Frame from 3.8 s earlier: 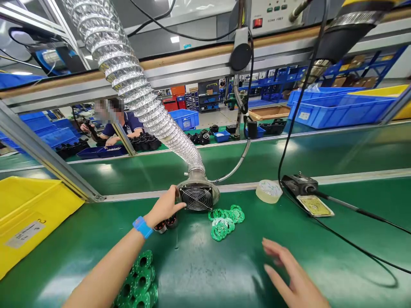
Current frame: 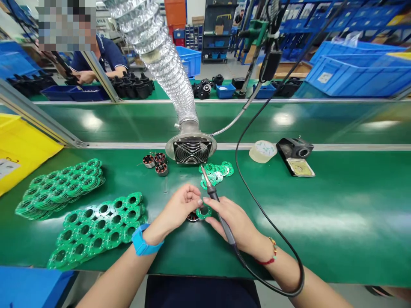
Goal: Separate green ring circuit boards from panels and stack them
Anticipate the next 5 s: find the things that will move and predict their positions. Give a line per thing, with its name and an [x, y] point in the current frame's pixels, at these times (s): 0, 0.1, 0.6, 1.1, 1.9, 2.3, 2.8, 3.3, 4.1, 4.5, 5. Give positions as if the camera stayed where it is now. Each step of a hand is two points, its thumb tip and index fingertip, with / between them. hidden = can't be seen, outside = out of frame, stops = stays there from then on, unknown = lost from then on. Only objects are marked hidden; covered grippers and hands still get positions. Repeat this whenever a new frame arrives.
cylindrical motor stator with copper windings: [193, 216] [193, 216] [193, 209] [196, 211] stops
green ring circuit board: [204, 210] [206, 208] [217, 206] stops
soldering iron with black and grey handle: [222, 216] [223, 215] [233, 210] [257, 224] [256, 221] [255, 221] [257, 222] [254, 229] [256, 226] [256, 229] [254, 229]
left hand: [220, 198]/[214, 195] [214, 199]/[211, 194] [209, 219]/[211, 203] [209, 220]/[216, 204] [213, 217]/[217, 207] stops
right hand: [223, 216]/[218, 200] [226, 215]/[222, 200] [240, 208]/[231, 195] [258, 217]/[256, 214] [258, 212]/[256, 218] [258, 214]/[255, 219] [260, 217]/[258, 215] [254, 221]/[258, 216] [251, 215]/[254, 221] [251, 219]/[254, 222] [249, 219]/[252, 223]

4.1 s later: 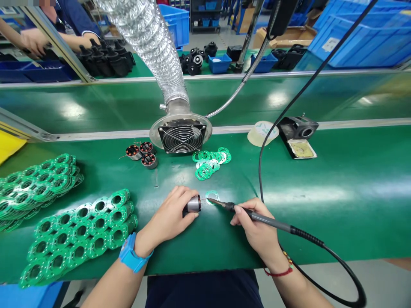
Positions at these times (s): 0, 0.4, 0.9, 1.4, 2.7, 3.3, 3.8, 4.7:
cylindrical motor stator with copper windings: [193, 204] [193, 203] [193, 204] [193, 205] [193, 204] [206, 215] [195, 211] [204, 215]
green ring circuit board: [213, 199] [213, 199] [213, 199] [213, 199] [213, 199] [214, 202] [207, 209] [212, 208]
soldering iron with black and grey handle: [256, 216] [255, 220] [253, 220] [253, 222] [255, 219] [241, 212] [220, 215] [231, 213]
left hand: [209, 211]/[214, 197] [209, 210]/[214, 198] [208, 211]/[213, 198] [207, 212]/[214, 199] [208, 210]/[213, 198] [220, 225]/[223, 205] [212, 213]/[213, 207] [210, 215]/[208, 218]
right hand: [249, 205]/[253, 211] [250, 209]/[253, 212] [248, 209]/[251, 213] [248, 211]/[251, 215] [253, 208]/[245, 192] [232, 201]/[231, 188] [224, 215]/[219, 198] [230, 216]/[233, 193]

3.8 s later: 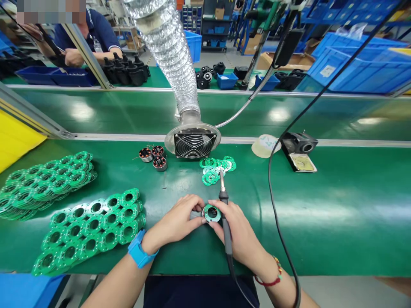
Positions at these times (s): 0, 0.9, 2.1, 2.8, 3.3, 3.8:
cylindrical motor stator with copper windings: [202, 213] [209, 209] stops
green ring circuit board: [213, 213] [218, 212] [211, 214] [211, 212] [209, 204] [209, 204]
soldering iron with black and grey handle: [225, 219] [236, 218] [224, 220] [231, 225] [257, 234] [256, 233]
left hand: [217, 217]/[218, 211] [216, 218]/[213, 221] [220, 210]/[216, 213] [219, 205]/[215, 209] [216, 206]/[214, 209] [215, 206]/[214, 209]
right hand: [229, 220]/[225, 202] [235, 221]/[239, 198] [231, 224]/[223, 200] [236, 218]/[228, 204] [257, 228]/[253, 217] [256, 226]/[252, 216]

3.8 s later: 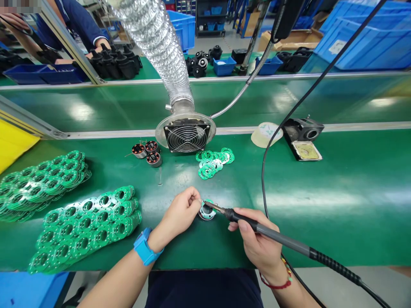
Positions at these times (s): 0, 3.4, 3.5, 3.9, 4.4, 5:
soldering iron with black and grey handle: [254, 226] [311, 135] [311, 135] [311, 135] [340, 163] outside
yellow-handled pliers: hidden hidden [84, 113] [410, 205] outside outside

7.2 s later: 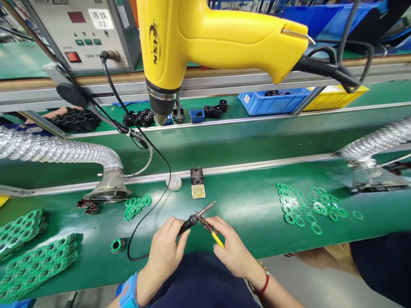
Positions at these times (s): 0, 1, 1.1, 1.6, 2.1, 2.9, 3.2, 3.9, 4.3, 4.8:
soldering iron with black and grey handle: [186, 225] [189, 226] [190, 225] [189, 230] [188, 231] [189, 241] [191, 228] [192, 229] [188, 242] [186, 230]
yellow-handled pliers: [211, 231] [212, 231] [213, 232] [214, 236] [214, 236] [217, 237] [214, 229] [213, 233] [215, 239] [209, 222]
left hand: [204, 230]/[201, 230] [208, 232]/[203, 232] [206, 232]/[203, 233] [207, 236]/[203, 237] [206, 236]/[201, 238] [205, 233]/[212, 245] [207, 232]/[204, 234] [209, 232]/[206, 235] [204, 232]/[213, 243] [203, 225]/[204, 231]
right hand: [234, 248]/[214, 224] [234, 253]/[214, 226] [235, 253]/[215, 230] [234, 253]/[217, 226] [235, 254]/[218, 228] [237, 256]/[219, 228] [235, 248]/[220, 224] [235, 252]/[216, 225] [236, 256]/[215, 230] [227, 237]/[213, 220]

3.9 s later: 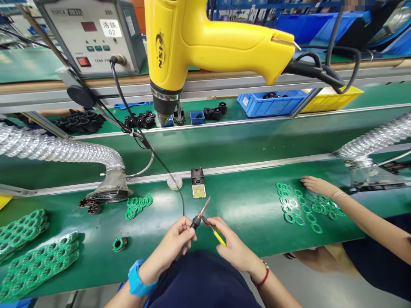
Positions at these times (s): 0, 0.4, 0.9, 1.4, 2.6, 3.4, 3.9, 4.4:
soldering iron with black and grey handle: [193, 226] [189, 239] [187, 228] [185, 219] [187, 226] [187, 217] [187, 224] [185, 219]
yellow-handled pliers: [214, 230] [216, 236] [209, 220] [205, 221] [210, 222] [209, 219] [210, 219] [203, 207]
left hand: [210, 229]/[207, 232] [205, 229]/[214, 241] [204, 222]/[205, 229] [201, 218]/[200, 222] [205, 219]/[206, 227] [203, 220]/[202, 221] [203, 215]/[207, 224] [202, 215]/[200, 220]
right hand: [236, 248]/[217, 223] [237, 253]/[216, 228] [227, 235]/[213, 218] [224, 234]/[209, 217] [230, 236]/[212, 217] [227, 232]/[214, 212] [230, 234]/[214, 214] [219, 216]/[211, 207]

